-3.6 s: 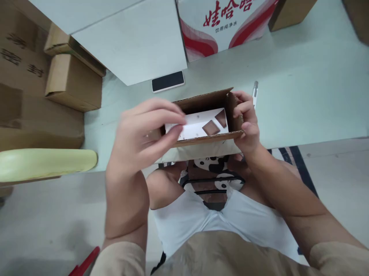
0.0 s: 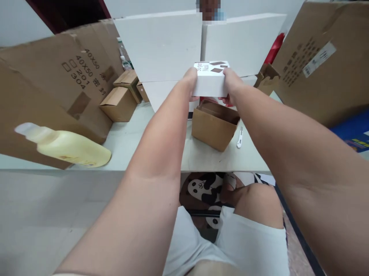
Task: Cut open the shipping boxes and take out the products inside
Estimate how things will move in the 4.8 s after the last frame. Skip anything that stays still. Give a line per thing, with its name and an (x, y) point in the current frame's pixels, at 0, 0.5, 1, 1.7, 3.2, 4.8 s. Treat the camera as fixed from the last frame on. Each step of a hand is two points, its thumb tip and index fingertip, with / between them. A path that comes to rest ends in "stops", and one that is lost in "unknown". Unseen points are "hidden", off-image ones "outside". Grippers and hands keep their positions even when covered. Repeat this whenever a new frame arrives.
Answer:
brown cardboard shipping box: (215, 125) (215, 125) (215, 125) (215, 125) (245, 108) (268, 101)
white Super Meal product box: (210, 78) (262, 73) (262, 91) (263, 107) hidden (247, 91)
right hand: (223, 69)/(217, 83) (275, 85)/(279, 79) unknown

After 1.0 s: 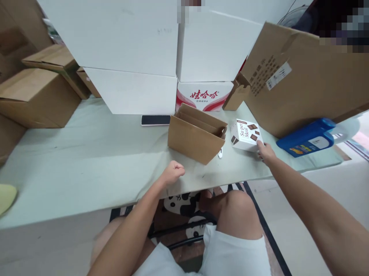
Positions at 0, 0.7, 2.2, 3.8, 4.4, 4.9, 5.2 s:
brown cardboard shipping box: (197, 135) (197, 135) (229, 119) (244, 112) stops
white Super Meal product box: (240, 101) (238, 116) hidden (226, 100) stops
brown cardboard shipping box: (39, 98) (39, 98) (39, 98) (39, 98) (39, 98) (63, 116) (113, 127)

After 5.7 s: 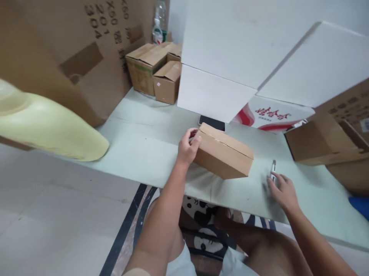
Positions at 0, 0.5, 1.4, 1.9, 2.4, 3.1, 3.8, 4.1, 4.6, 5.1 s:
white utility knife: (273, 173) (276, 169) (302, 183) (282, 192) (288, 189) (290, 188) (287, 189) (293, 192) (309, 194) (317, 187)
brown cardboard shipping box: (223, 152) (233, 155) (256, 163) (256, 163) (255, 163) (255, 163) (254, 163) (254, 163) stops
left hand: (200, 136)/(198, 130) (215, 140)/(215, 129) (235, 160)/(231, 145) (238, 157)/(231, 146) (238, 158)/(230, 146) (237, 158)/(230, 146) (236, 158)/(229, 145) (234, 159)/(229, 145) (233, 160)/(230, 144) (227, 143)/(220, 143)
right hand: (268, 178)/(268, 175) (279, 178)/(284, 171) (284, 175)/(277, 171) (259, 179)/(261, 176) (264, 178)/(267, 177) (262, 177)/(265, 175) (264, 176)/(266, 177) (268, 176)/(271, 178) (278, 178)/(284, 181) (294, 173)/(291, 171)

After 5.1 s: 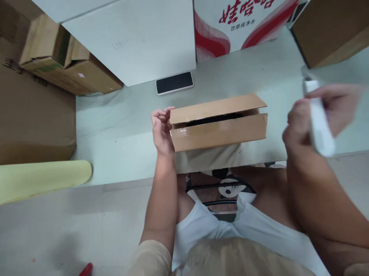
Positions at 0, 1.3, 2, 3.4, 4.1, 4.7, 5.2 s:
white utility knife: (317, 113) hidden (251, 112) stops
brown cardboard shipping box: (218, 124) (225, 134) (229, 132) (223, 129) (224, 130) (229, 123) (231, 98)
teal and white product box: hidden (215, 136) (215, 136) hidden (205, 125) (222, 111) (219, 142)
left hand: (160, 119)/(165, 117) (167, 124)/(181, 139) (225, 129)/(207, 155) (226, 133)/(235, 135) (218, 121)/(194, 121) (251, 113)/(217, 66) unknown
right hand: (280, 107)/(277, 105) (280, 134)/(245, 134) (287, 145)/(256, 140) (242, 157)/(258, 106) (242, 159)/(259, 109) (232, 151)/(255, 113) (230, 138)/(257, 99)

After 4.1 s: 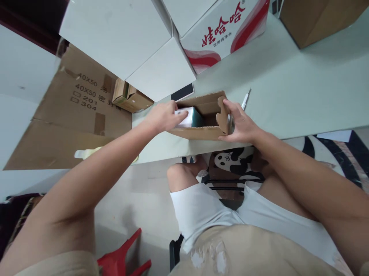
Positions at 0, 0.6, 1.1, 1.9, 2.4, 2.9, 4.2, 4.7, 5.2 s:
brown cardboard shipping box: (201, 119) (205, 114) (207, 96) (209, 93) stops
teal and white product box: (188, 117) (185, 107) (192, 122) (201, 142) (200, 21) outside outside outside outside
left hand: (184, 113)/(178, 115) (185, 105)/(170, 86) unknown
right hand: (218, 139)/(219, 100) (212, 135)/(216, 104) (211, 125)/(222, 93) (196, 169)/(187, 147) (169, 83)/(174, 45) outside/(183, 14) (346, 14)/(336, 32) (268, 85)/(265, 93) (222, 239)/(222, 235)

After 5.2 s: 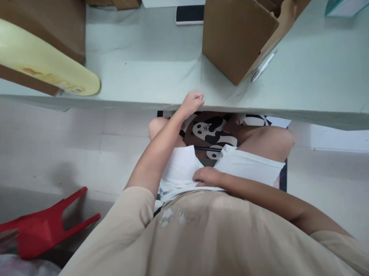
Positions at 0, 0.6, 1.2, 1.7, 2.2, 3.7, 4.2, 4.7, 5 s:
brown cardboard shipping box: (245, 37) (245, 37) (245, 37) (245, 37) outside outside outside stops
left hand: (201, 105)/(194, 102) (201, 102)/(193, 98) (202, 101)/(195, 97) (195, 17)/(191, 17) (201, 1)/(206, 5) (242, 54)/(227, 59) (210, 54)/(212, 68) (169, 37)/(157, 49) (164, 41)/(151, 50)
right hand: (195, 186)/(194, 184) (195, 181)/(191, 180) (186, 166)/(186, 159) (244, 74)/(291, 38) (287, 60)/outside (345, 12)/outside (241, 57)/(248, 58) (115, 16)/outside (103, 9)/outside

